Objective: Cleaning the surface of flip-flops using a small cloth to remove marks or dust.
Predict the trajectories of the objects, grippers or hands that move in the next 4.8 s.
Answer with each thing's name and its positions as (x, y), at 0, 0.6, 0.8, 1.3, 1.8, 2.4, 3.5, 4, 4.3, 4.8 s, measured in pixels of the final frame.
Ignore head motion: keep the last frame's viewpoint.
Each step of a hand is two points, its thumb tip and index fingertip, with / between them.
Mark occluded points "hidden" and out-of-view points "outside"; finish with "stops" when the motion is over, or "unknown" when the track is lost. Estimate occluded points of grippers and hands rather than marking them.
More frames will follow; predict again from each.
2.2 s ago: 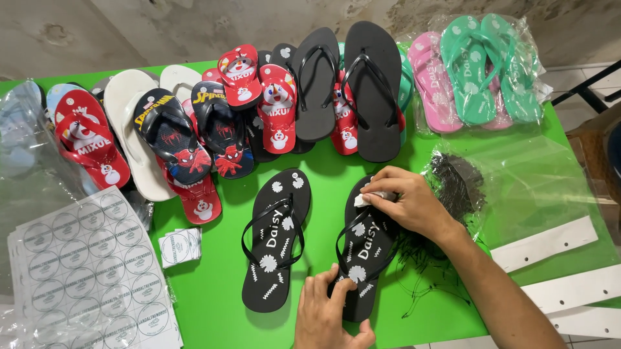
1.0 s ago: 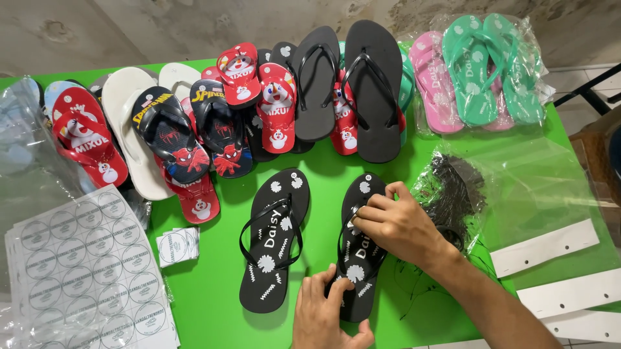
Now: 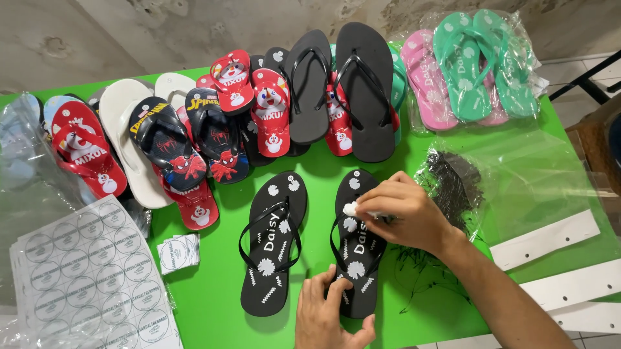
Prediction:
black Daisy flip-flop: (359, 244) (360, 242) (347, 241) (327, 236) (336, 248) (338, 246) stops
small white cloth: (355, 209) (357, 279) (384, 201) (354, 199) (339, 226) (350, 223) (353, 218) (350, 214) (347, 215) (344, 214)
left hand: (368, 317)/(348, 289) (362, 318)/(342, 283) (351, 313)/(337, 279) (338, 305)/(318, 273) (326, 318)/(312, 271) (363, 314)/(316, 266) (350, 321)/(318, 266) stops
right hand: (357, 214)/(359, 216) (357, 280)/(358, 280) (389, 200)/(386, 188) (362, 193)/(353, 184) (339, 224)/(328, 218) (337, 220)/(335, 212) (346, 217)/(340, 214) (360, 207)/(342, 216) (345, 212)/(340, 213) (340, 215)/(338, 214)

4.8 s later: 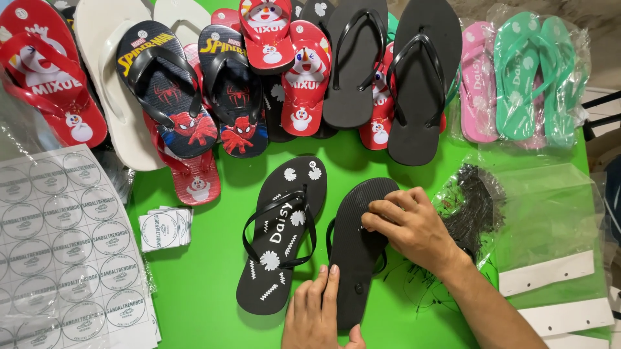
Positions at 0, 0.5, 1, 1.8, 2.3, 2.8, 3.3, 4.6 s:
right hand: (367, 219)/(367, 219) (375, 210)/(370, 211) (383, 214)/(371, 216) (374, 213)/(365, 215) (373, 220)/(364, 223) (379, 214)/(368, 221) (379, 210)/(370, 216) (379, 219)/(368, 222)

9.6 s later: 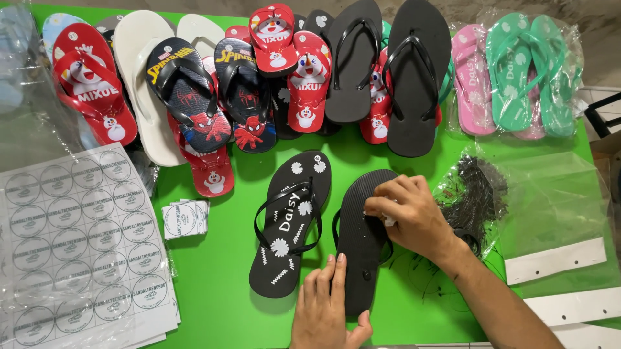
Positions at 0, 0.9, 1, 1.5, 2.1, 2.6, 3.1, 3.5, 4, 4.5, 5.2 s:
small white cloth: (387, 220) (386, 218) (387, 217) (386, 219) (381, 234) (384, 230) (384, 229) (386, 222) (384, 227) (382, 221) (381, 217)
right hand: (379, 206)/(369, 210) (376, 206)/(368, 206) (376, 203)/(370, 204) (372, 206)/(370, 208) (371, 220)/(362, 227) (374, 214)/(364, 223) (379, 215)/(362, 224) (383, 208)/(366, 214) (379, 209)/(365, 219) (379, 209)/(362, 218) (379, 208)/(362, 223)

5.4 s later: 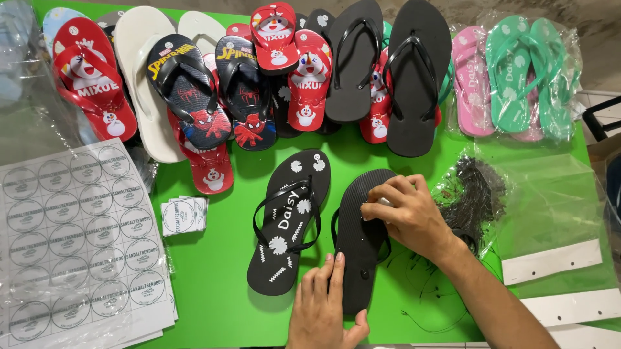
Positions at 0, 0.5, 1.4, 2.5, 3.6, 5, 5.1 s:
black Daisy flip-flop: (361, 242) (361, 242) (361, 243) (362, 242) (361, 243) (373, 254) (373, 253)
small white cloth: (384, 207) (385, 219) (385, 228) (383, 227) (381, 235) (408, 199) (399, 214)
left hand: (360, 313)/(339, 256) (360, 313)/(339, 256) (360, 315)/(339, 256) (360, 315)/(340, 257) (361, 315)/(340, 257) (365, 326)/(343, 266) (365, 326)/(345, 266)
right hand: (372, 205)/(365, 214) (379, 207)/(364, 219) (378, 215)/(363, 217) (366, 215)/(365, 214) (362, 226)/(364, 227) (380, 199)/(388, 192) (371, 217)/(376, 211)

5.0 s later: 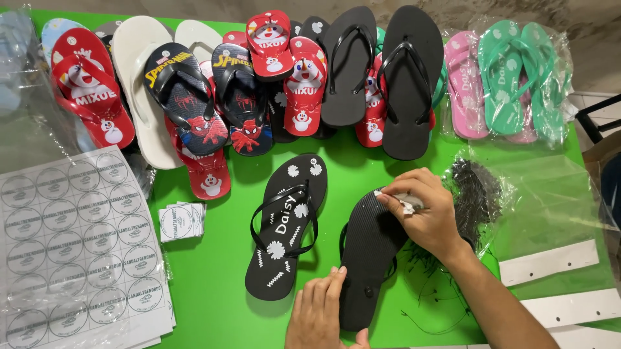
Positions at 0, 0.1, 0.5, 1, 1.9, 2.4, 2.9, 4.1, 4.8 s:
black Daisy flip-flop: (370, 258) (370, 257) (373, 259) (373, 261) (373, 262) (375, 255) (374, 230) stops
small white cloth: (404, 203) (395, 218) (409, 195) (405, 195) (398, 201) (405, 192) (379, 233) (372, 240) (362, 279)
left hand: (363, 330)/(341, 271) (363, 331)/(342, 270) (367, 330)/(343, 270) (369, 329)/(344, 270) (371, 330)/(344, 270) (362, 323)/(338, 269) (361, 304)/(326, 268) (357, 307)/(346, 275) (354, 302)/(324, 264)
right hand: (376, 203)/(383, 196) (367, 221)/(372, 215) (384, 194)/(387, 188) (384, 192)/(386, 191) (379, 197)/(382, 195) (385, 187)/(388, 187) (362, 233)/(359, 224) (358, 233)/(355, 231) (361, 274)/(349, 276)

